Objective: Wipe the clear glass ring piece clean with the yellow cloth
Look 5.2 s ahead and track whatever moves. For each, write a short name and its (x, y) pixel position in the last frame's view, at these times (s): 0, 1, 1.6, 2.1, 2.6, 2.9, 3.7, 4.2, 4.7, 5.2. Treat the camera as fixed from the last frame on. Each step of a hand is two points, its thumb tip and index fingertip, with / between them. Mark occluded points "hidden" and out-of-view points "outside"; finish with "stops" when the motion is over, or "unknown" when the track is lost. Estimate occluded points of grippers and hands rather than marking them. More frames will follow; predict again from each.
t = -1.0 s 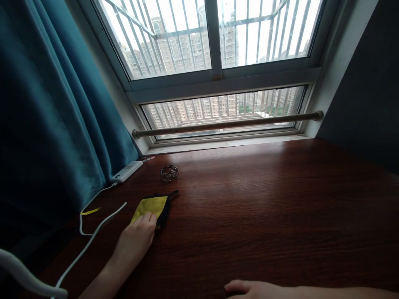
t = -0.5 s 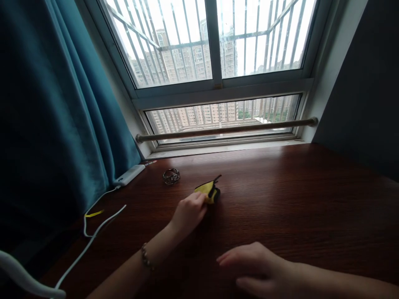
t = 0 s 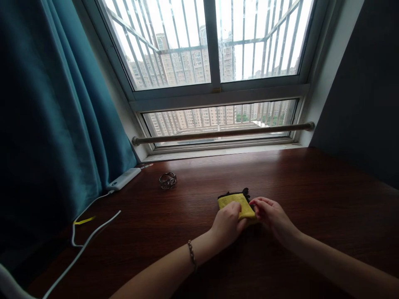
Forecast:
yellow cloth with black trim: (238, 205) (246, 203) (243, 205) (247, 204) (250, 204) (265, 211) (270, 215) stops
clear glass ring-shaped dish: (168, 180) (168, 180) (173, 177) (201, 174) (226, 190) (237, 198) (242, 207) (244, 207) (243, 206) (241, 205)
left hand: (246, 219)/(242, 216) (165, 178)/(169, 181) (171, 178)/(173, 180) (198, 178)/(202, 181) (225, 194)/(224, 194) (241, 209)/(234, 203) (247, 227)/(241, 197) (249, 235)/(242, 194) (245, 222)/(245, 199) (243, 216)/(242, 198)
right hand: (255, 200)/(252, 204) (260, 199)/(260, 192) (256, 196)/(254, 193) unknown

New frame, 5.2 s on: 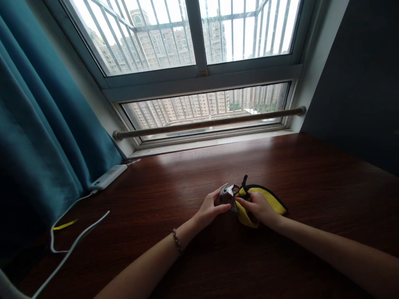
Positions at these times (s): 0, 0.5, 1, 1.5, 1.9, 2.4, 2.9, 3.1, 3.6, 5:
clear glass ring-shaped dish: (229, 197) (235, 200) (237, 200) (232, 199) (233, 199) (231, 200) (231, 197) (233, 196) (234, 201) (225, 192)
left hand: (232, 207)/(233, 188) (239, 222)/(231, 183) (238, 220)/(237, 190) (236, 219)/(232, 187) (236, 214)/(229, 184) (236, 220)/(233, 188) (229, 201)/(230, 184) (230, 204)/(231, 183) (237, 224)/(232, 188) (231, 200)/(224, 183)
right hand: (236, 199)/(242, 205) (237, 195)/(242, 203) (238, 198)/(240, 201) (236, 197)/(240, 201) (238, 193)/(246, 204) (236, 198)/(240, 201) (237, 197)/(240, 203) (238, 195)/(242, 201) (236, 198)/(240, 202) (240, 199)/(242, 194)

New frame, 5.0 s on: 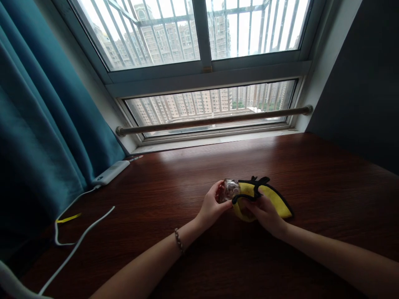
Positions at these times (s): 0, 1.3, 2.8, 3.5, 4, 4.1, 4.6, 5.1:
clear glass ring-shaped dish: (228, 191) (227, 191) (230, 206) (238, 210) (231, 201) (234, 202) (230, 201) (238, 217)
left hand: (234, 200)/(227, 182) (234, 206)/(219, 179) (241, 227)/(225, 185) (241, 225)/(237, 201) (242, 221)/(224, 191) (242, 224)/(226, 189) (240, 219)/(227, 188) (246, 247)/(235, 201)
right hand: (244, 198)/(245, 194) (244, 197)/(240, 196) (243, 217)/(236, 197) (245, 202)/(242, 203) (244, 203)/(238, 196) (243, 202)/(238, 195) (250, 199)/(248, 196) (251, 200)/(249, 198)

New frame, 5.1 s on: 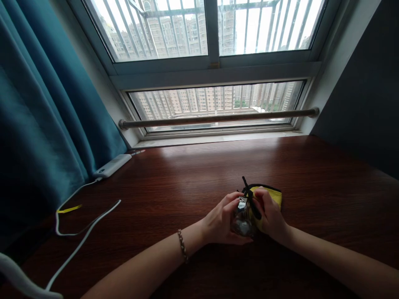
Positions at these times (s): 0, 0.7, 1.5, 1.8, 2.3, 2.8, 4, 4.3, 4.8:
clear glass ring-shaped dish: (243, 217) (234, 198) (239, 204) (245, 206) (248, 209) (245, 211) (233, 198) (229, 194) (233, 192)
left hand: (249, 247)/(241, 200) (244, 219)/(225, 184) (243, 217)/(244, 192) (235, 212)/(249, 200) (235, 214)/(253, 207) (247, 232)/(244, 201) (235, 204)/(234, 188) (219, 184)/(235, 194) (224, 183)/(239, 190)
right hand: (255, 200)/(253, 198) (253, 196)/(250, 199) (256, 201)/(257, 199) (258, 201)/(257, 199) (261, 197)/(258, 198) (250, 199)/(251, 199) (251, 194)/(252, 195) stops

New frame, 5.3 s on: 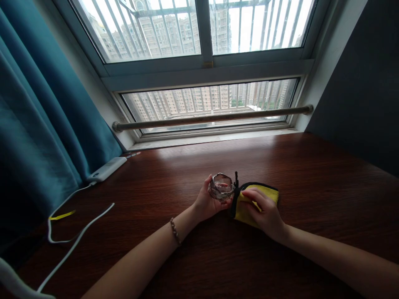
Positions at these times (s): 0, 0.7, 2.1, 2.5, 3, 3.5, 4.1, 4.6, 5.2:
yellow cloth with black trim: (254, 202) (252, 191) (262, 205) (262, 208) (260, 207) (256, 205) (251, 203) (250, 216) (250, 218)
clear glass ring-shaped dish: (221, 188) (226, 195) (228, 200) (230, 203) (223, 196) (217, 188) (221, 189) (223, 188) (227, 192)
left hand: (213, 177)/(228, 185) (218, 179)/(234, 194) (224, 185)/(234, 204) (226, 188)/(237, 203) (215, 181)/(233, 193) (209, 178)/(225, 187) (212, 178)/(228, 189) (218, 182)/(223, 182) (235, 205)/(222, 182)
right hand: (245, 202)/(242, 194) (257, 186)/(255, 178) (241, 217)/(227, 200) (249, 225)/(235, 221) (257, 202)/(250, 193) (243, 208)/(234, 196) (244, 198)/(235, 192) (246, 194)/(242, 191) (242, 200)/(243, 189)

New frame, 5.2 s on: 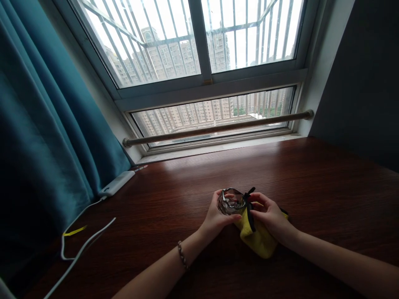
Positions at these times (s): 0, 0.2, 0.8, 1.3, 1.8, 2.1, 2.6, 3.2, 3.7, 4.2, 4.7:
left hand: (240, 217)/(227, 193) (242, 222)/(228, 195) (240, 217)/(226, 195) (239, 212)/(226, 196) (239, 222)/(230, 200) (233, 210)/(227, 197) (222, 194)/(233, 195) (231, 209)/(230, 194) (226, 200)/(231, 195) (239, 220)/(230, 197) (226, 201)/(234, 193)
right hand: (247, 211)/(248, 199) (250, 209)/(249, 199) (249, 208)/(249, 201) (249, 209)/(247, 203) (250, 207)/(248, 203) (249, 211)/(247, 208) (252, 206)/(250, 202) (248, 211)/(249, 208) (248, 212)/(252, 211) (248, 214)/(251, 212) (248, 215)/(249, 210)

